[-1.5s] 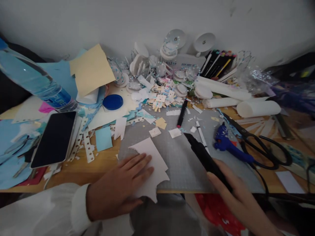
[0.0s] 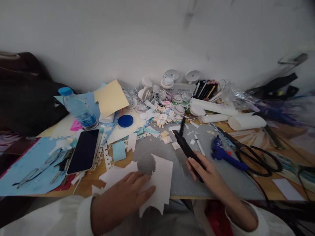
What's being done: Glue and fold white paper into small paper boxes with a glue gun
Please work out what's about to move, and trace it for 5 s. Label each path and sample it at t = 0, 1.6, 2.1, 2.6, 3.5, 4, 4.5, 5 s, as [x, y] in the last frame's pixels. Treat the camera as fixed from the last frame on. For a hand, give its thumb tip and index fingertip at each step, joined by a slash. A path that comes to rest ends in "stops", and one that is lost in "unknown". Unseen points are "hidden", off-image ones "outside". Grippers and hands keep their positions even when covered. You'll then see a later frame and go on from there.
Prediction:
white sheet with rounded cutouts: [135, 180] [137, 162] [138, 161] [137, 160] [136, 160] [136, 160] [137, 159] [142, 160]
black utility knife: [189, 154] [183, 179] hidden hidden [177, 187] [196, 189] [218, 192] [200, 161]
left hand: [141, 196]/[155, 188] [156, 183]/[162, 171] [157, 180]/[162, 170] [158, 181]/[162, 170] [156, 182]/[162, 171] [156, 182]/[162, 171] [155, 182]/[161, 170] [160, 188]/[163, 174]
right hand: [189, 157]/[188, 165] [190, 194]/[184, 171] unknown

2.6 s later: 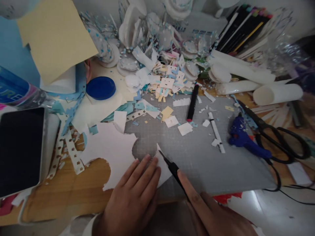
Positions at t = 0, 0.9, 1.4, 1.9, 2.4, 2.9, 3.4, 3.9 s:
white sheet with rounded cutouts: [124, 158] [122, 160] [121, 160] [123, 160] [130, 174] [137, 192] [63, 179] hidden
black utility knife: hidden [186, 196] [215, 202] [250, 210] [231, 166] stops
narrow white strip: hidden hidden hidden hidden hidden [216, 232] [281, 201] [184, 176]
left hand: [158, 188]/[163, 170] [155, 191]/[163, 174] [155, 190]/[163, 173] [153, 189]/[163, 172] [164, 213]/[171, 198] outside outside/[142, 234] [89, 55]/[70, 3]

